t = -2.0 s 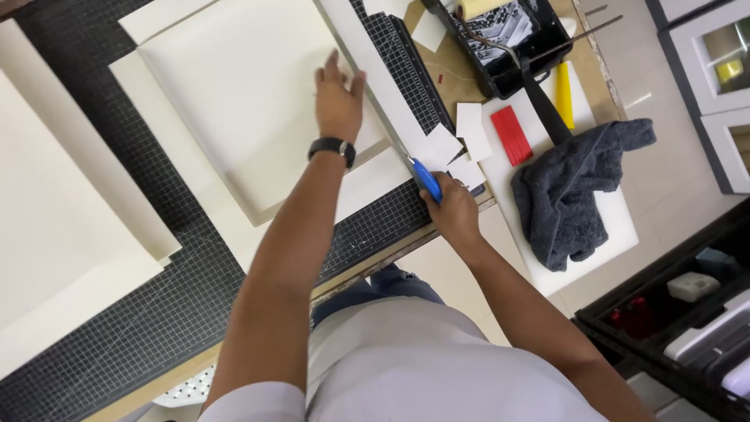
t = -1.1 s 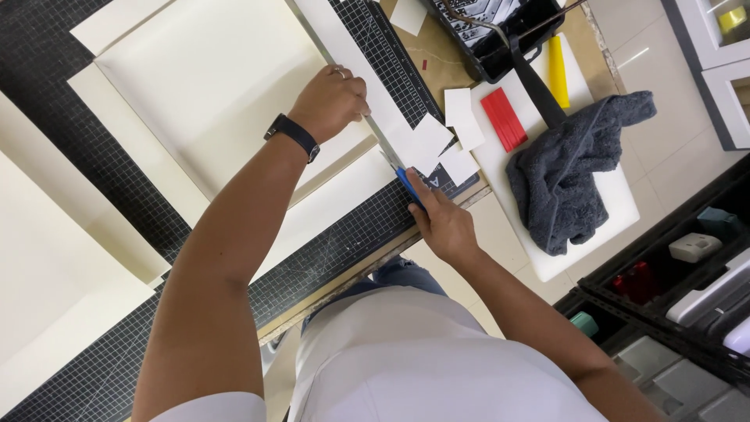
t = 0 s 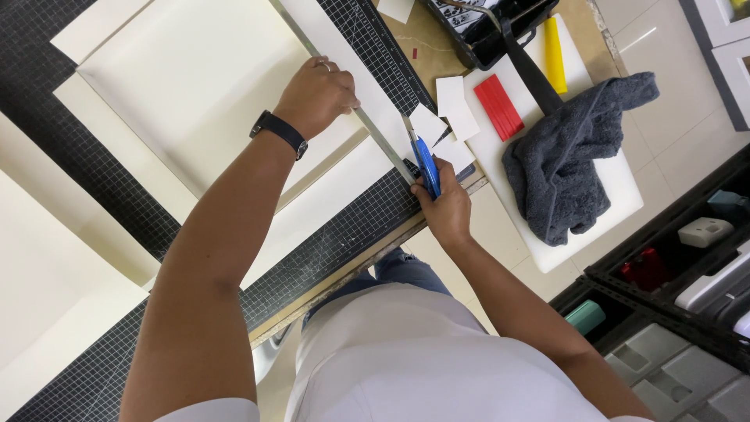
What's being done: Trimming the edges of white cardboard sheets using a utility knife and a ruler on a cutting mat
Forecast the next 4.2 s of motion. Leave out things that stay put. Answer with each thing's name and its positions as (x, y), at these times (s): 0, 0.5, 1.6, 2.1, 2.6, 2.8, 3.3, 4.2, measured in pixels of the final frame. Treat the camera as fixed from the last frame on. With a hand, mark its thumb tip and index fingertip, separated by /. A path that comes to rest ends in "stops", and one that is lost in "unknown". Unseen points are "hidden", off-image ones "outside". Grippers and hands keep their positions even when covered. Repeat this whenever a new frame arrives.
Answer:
blue utility knife: (425, 163) (426, 166) (427, 166) (397, 168) (395, 165) (394, 162) (423, 196) (452, 133)
L-shaped metal ruler: (316, 54) (316, 55) (317, 56) (316, 56) (316, 56) (316, 56) (316, 56) (348, 73)
white cardboard tray with flaps: (213, 88) (213, 88) (213, 88) (213, 88) (213, 88) (213, 88) (213, 88) (232, 139)
left hand: (349, 104)/(357, 108) (349, 105)/(355, 109) (349, 103)/(358, 109) (348, 104)/(357, 107) (348, 104)/(358, 107) (348, 105)/(358, 108) (348, 103)/(358, 105) (220, 221)/(189, 207)
right hand: (415, 187)/(431, 161) (414, 187)/(430, 162) (416, 187)/(429, 160) (406, 191)/(402, 160) (406, 189)/(399, 158) (413, 198)/(397, 154) (438, 229)/(429, 192) (436, 177)/(450, 150)

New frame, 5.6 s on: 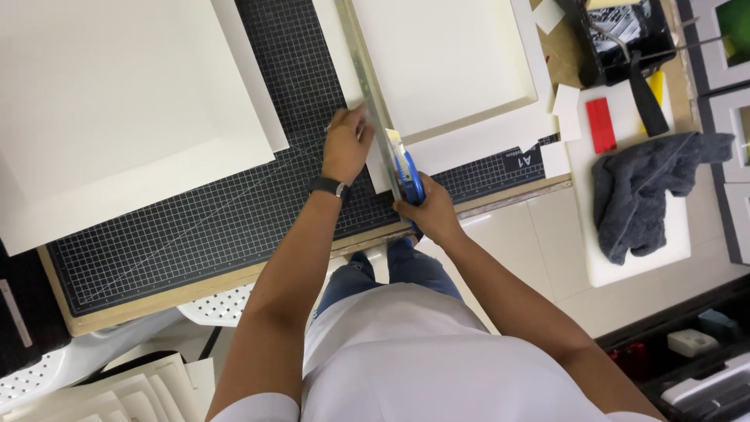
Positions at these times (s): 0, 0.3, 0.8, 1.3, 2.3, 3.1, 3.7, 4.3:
blue utility knife: (408, 176) (423, 179) (423, 182) (426, 179) (406, 180) (405, 180) (428, 183) (411, 179)
L-shaped metal ruler: (363, 73) (371, 80) (372, 85) (373, 84) (374, 88) (374, 88) (373, 84) (357, 85)
white cardboard tray with flaps: (439, 47) (448, 74) stops
left hand: (368, 126)/(364, 107) (383, 144)/(372, 109) (392, 151)/(374, 104) (392, 150)/(374, 105) (392, 151)/(374, 106) (392, 150)/(374, 103) (388, 171)/(382, 152) (389, 204)/(373, 187)
right hand: (393, 206)/(406, 180) (407, 208)/(421, 196) (406, 205)/(422, 195) (406, 203)/(424, 192) (412, 200)/(414, 169) (419, 218)/(410, 165) (410, 208)/(425, 192) (391, 205)/(405, 193)

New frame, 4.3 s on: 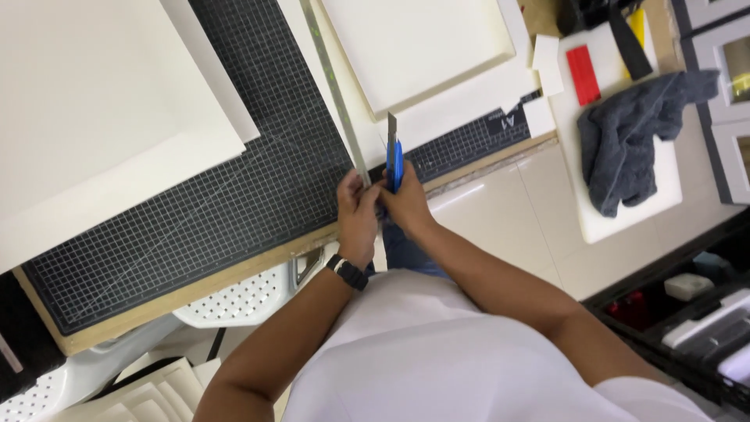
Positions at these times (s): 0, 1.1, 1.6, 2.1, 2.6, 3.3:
blue utility knife: (394, 158) (594, 126) (577, 107) (558, 104) (493, 123) (480, 124)
L-shaped metal ruler: (326, 64) (532, 31) (522, 19) (497, 16) (470, 125) (456, 134)
white cardboard tray with flaps: (416, 33) (385, 42) (328, 46) (309, 54) (309, 60) (309, 60)
left hand: (373, 187)/(355, 171) (422, 161)/(412, 157) (452, 105)/(442, 102) (457, 59)/(474, 59) (440, 63)/(463, 29) (450, 130)/(460, 108)
right hand: (376, 188)/(389, 173) (551, 155)/(555, 119) (538, 132)/(544, 97) (524, 130)/(527, 99) (475, 151)/(482, 131) (471, 150)/(483, 131)

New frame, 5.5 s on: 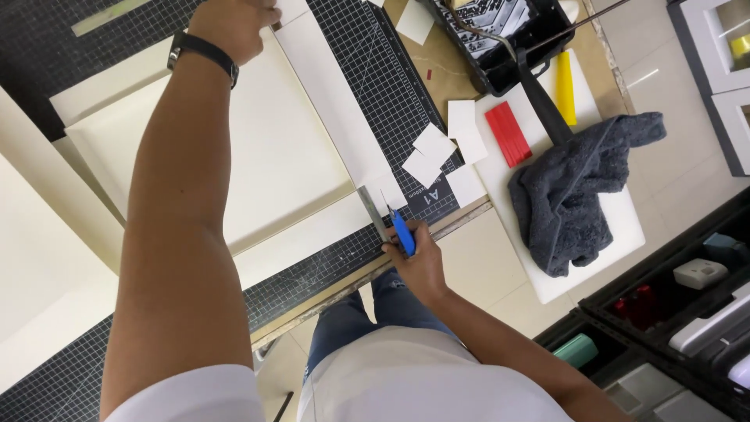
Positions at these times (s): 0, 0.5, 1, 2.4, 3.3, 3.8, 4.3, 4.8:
blue utility knife: (401, 229) (402, 227) (405, 230) (380, 219) (451, 178) (383, 66) (333, 36) (320, 25)
L-shaped metal ruler: (371, 212) (373, 211) (375, 212) (325, 112) stops
small white cardboard corner offcut: hidden hidden hidden (390, 191) (420, 177) (420, 184) stops
right hand: (383, 249)/(396, 233) (387, 245)/(398, 229) (386, 246)/(401, 231) (391, 249)/(384, 212) (440, 204)/(456, 166) (365, 92)/(374, 80) (327, 74)/(332, 56) (314, 62)/(319, 37)

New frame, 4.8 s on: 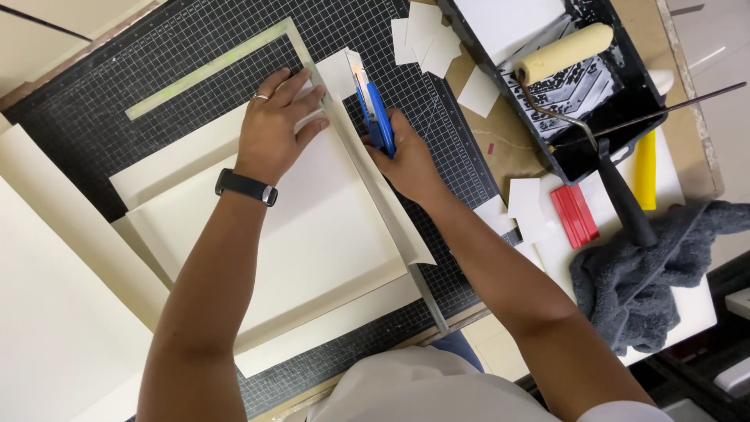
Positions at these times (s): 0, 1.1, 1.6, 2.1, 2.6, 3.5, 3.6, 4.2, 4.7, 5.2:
blue utility knife: (374, 110) (339, 115) (369, 138) (433, 150) (383, 135) (347, 139) (361, 154) (458, 234) (508, 251) (499, 226)
L-shaped metal ruler: (366, 173) (366, 173) (366, 173) (366, 173) (366, 173) (366, 173) (366, 173) (366, 173) (404, 149) (413, 119)
white cardboard tray with flaps: (279, 225) (279, 225) (279, 225) (279, 225) (279, 225) (279, 225) (279, 225) (279, 225) (274, 221) (324, 279)
left hand: (324, 120)/(323, 95) (321, 114)/(320, 98) (320, 111)/(322, 98) (319, 113)/(322, 90) (321, 112)/(326, 95) (326, 108)/(325, 96) (325, 108)/(325, 94) (314, 136)/(312, 93) (330, 320)/(328, 313) (328, 372)/(308, 368)
right hand: (366, 149)/(372, 122) (348, 138)/(334, 86) (379, 168)/(365, 118) (430, 170)/(436, 122) (378, 174)/(381, 108) (360, 158)/(342, 112) (368, 167)/(350, 122) (437, 255)/(460, 244) (479, 281)/(512, 267) (478, 244)/(506, 233)

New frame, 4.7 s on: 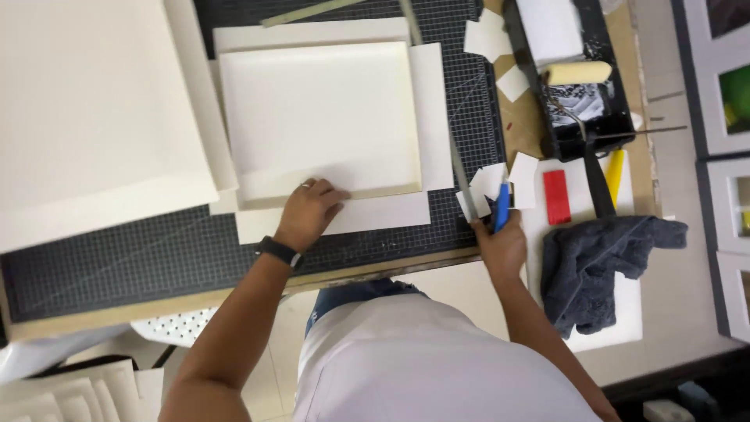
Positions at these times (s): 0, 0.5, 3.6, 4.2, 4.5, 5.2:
blue utility knife: (502, 204) (503, 171) (1, 306) (427, 282) (503, 227) (515, 215)
L-shaped metal ruler: (443, 108) (465, 74) (461, 126) (461, 126) (464, 113) (470, 102)
white cardboard tray with flaps: (321, 124) (350, 175) hidden hidden hidden hidden
large white cardboard sheet: (88, 108) (88, 108) (88, 108) (77, 118) (68, 129) (42, 118)
left hand: (343, 209)/(344, 203) (330, 243)/(317, 228) unknown
right hand: (471, 225)/(500, 221) (483, 184)/(506, 182) outside/(11, 320) (400, 299)/(415, 292) (483, 246)/(501, 242) (491, 235)/(510, 233)

